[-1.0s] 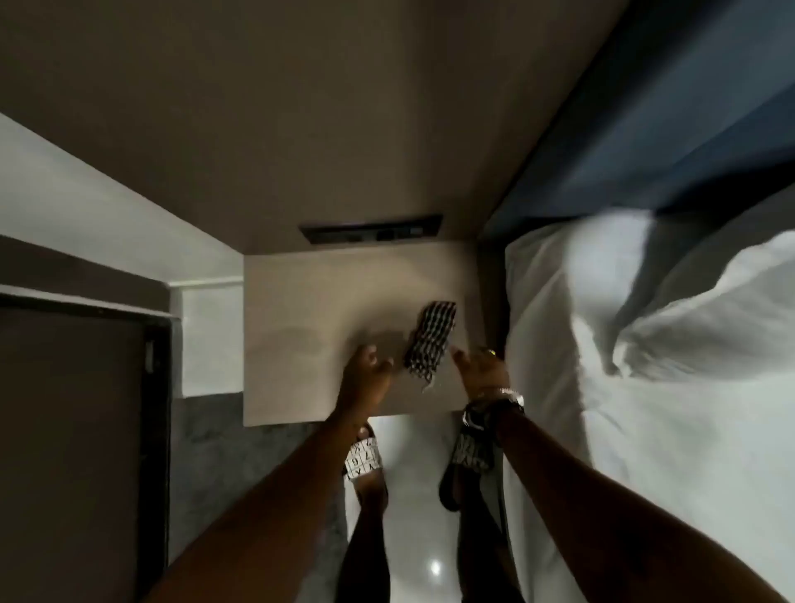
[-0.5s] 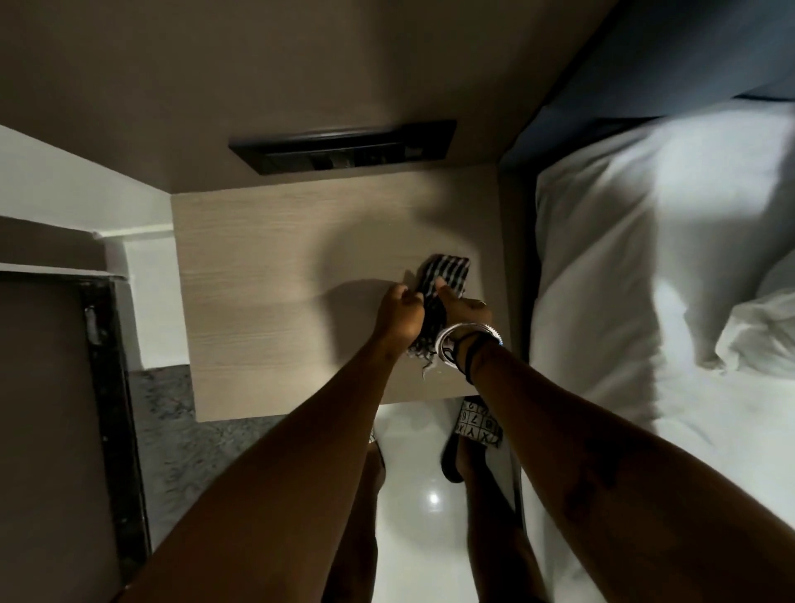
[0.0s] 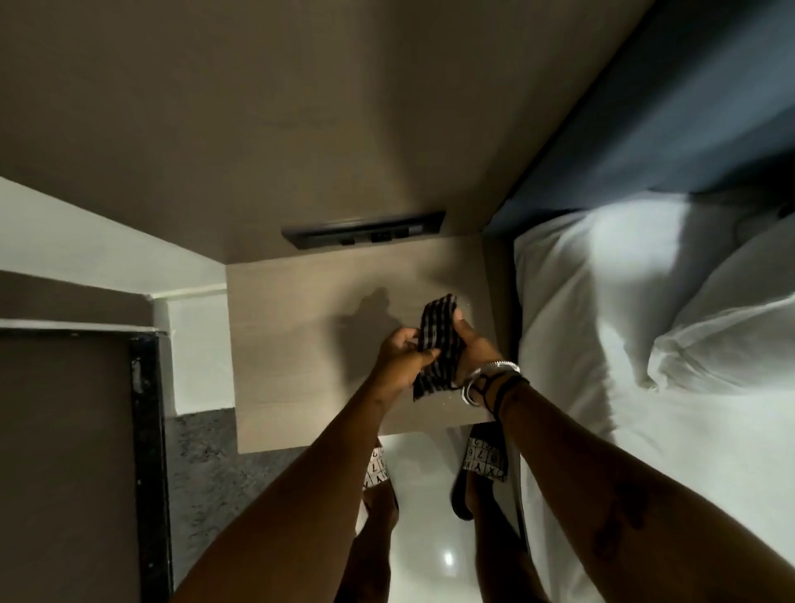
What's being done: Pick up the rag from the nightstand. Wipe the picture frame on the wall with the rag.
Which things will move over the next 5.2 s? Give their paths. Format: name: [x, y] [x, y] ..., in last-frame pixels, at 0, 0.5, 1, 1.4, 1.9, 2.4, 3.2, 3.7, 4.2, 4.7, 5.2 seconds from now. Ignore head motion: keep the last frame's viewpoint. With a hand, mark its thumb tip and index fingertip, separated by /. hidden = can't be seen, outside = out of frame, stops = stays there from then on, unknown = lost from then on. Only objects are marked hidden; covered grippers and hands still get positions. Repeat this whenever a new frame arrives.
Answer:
black and white checkered rag: [436, 344] [560, 283] hidden hidden hidden hidden hidden hidden hidden hidden hidden
left hand: [436, 353]/[428, 340] [564, 320]/[496, 239] unknown
right hand: [459, 312]/[424, 332] [688, 197]/[537, 248] unknown

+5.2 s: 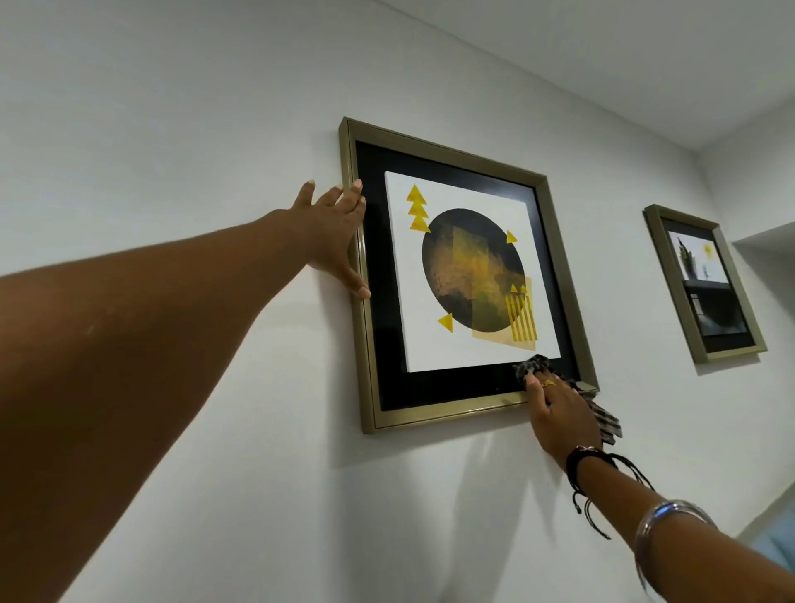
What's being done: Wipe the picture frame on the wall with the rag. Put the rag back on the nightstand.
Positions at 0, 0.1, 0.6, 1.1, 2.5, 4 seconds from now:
black and white checkered rag: [576, 392] [594, 394] [575, 400] [443, 414] [364, 161] hidden
right hand: [535, 381]/[528, 384] [548, 372]/[545, 379] [528, 360]/[526, 388] [363, 416]/[389, 368] [359, 181]/[359, 191] unknown

